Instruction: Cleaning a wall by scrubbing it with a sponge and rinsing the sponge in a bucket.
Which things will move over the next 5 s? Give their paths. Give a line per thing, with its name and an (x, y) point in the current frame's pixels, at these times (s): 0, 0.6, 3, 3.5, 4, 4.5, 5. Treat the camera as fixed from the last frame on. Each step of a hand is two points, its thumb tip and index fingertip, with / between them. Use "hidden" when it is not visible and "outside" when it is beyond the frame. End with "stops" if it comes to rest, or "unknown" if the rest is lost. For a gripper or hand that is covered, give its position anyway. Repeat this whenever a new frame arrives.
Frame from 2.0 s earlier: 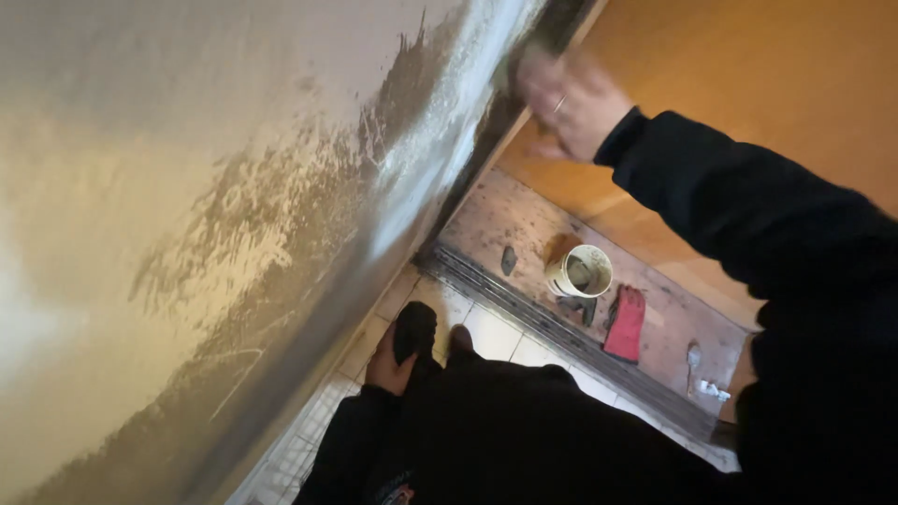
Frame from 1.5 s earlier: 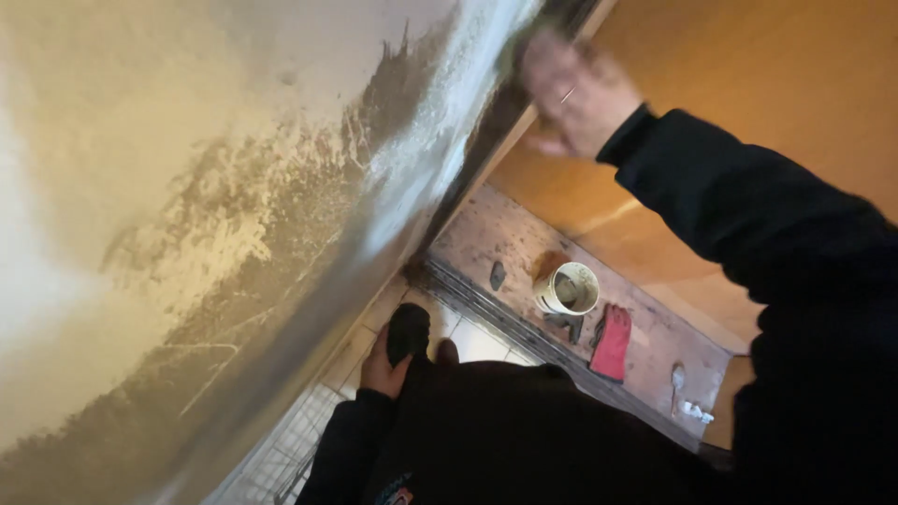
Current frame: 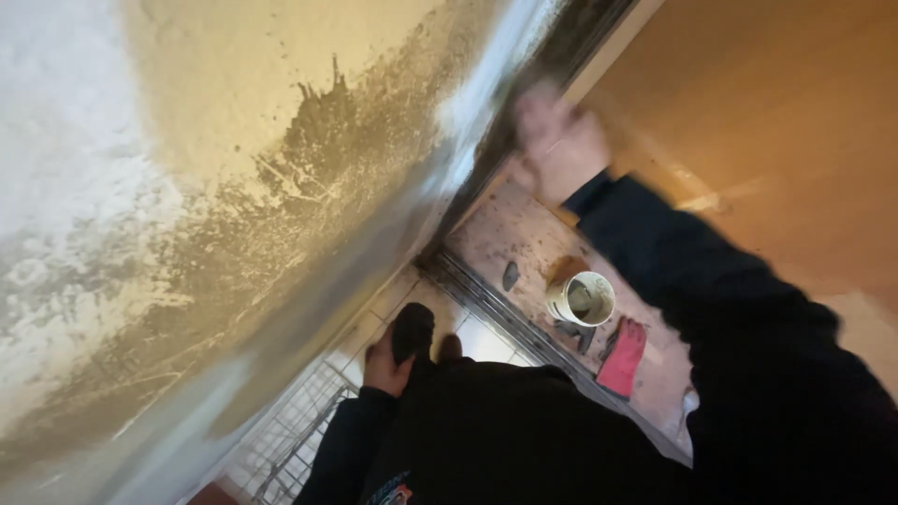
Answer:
green scouring sponge: (525, 101) (545, 78) (473, 172) (491, 160) (557, 67) (509, 150) (587, 241)
black cloth: (411, 332) (406, 319) (403, 325) (405, 318) (404, 317) (414, 322) (476, 240)
left hand: (411, 354)/(392, 318) (412, 340)/(390, 307) (406, 348)/(381, 311) (408, 338)/(384, 302) (407, 336)/(383, 302) (417, 342)/(394, 304) (471, 243)/(463, 187)
right hand: (510, 166)/(524, 108) (542, 134)/(544, 87) (493, 199)/(478, 171) (491, 201)/(494, 157) (521, 140)/(538, 88) (517, 171)/(506, 148) (594, 254)/(600, 233)

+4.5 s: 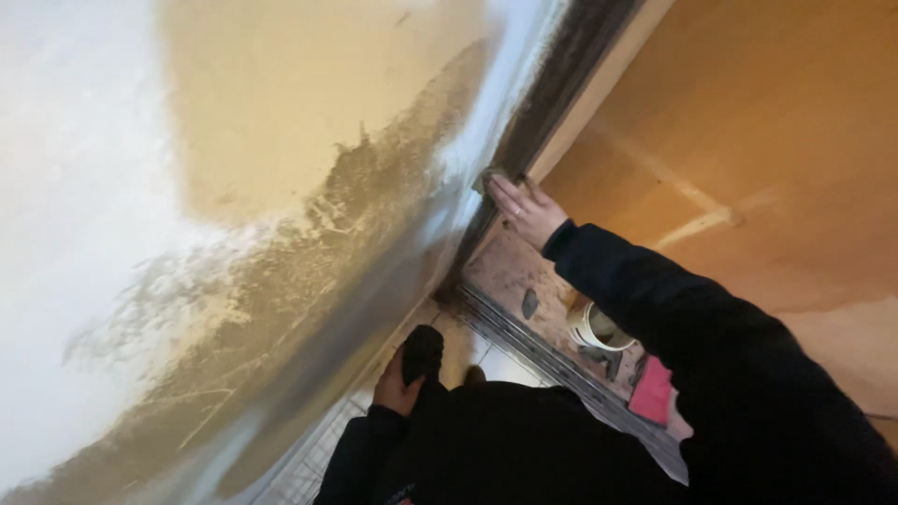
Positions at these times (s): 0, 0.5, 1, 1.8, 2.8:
green scouring sponge: (495, 184) (577, 263) (729, 285) (790, 291) outside
black cloth: (422, 353) (466, 267) (546, 101) (459, 224) hidden
left hand: (426, 372)/(402, 337) (462, 270)/(449, 219) (541, 152)/(546, 86) (470, 255)/(452, 253) (602, 385)/(623, 340)
right hand: (504, 203)/(492, 182) (585, 275)/(588, 255) (728, 302)/(733, 283) (785, 308)/(795, 288) outside

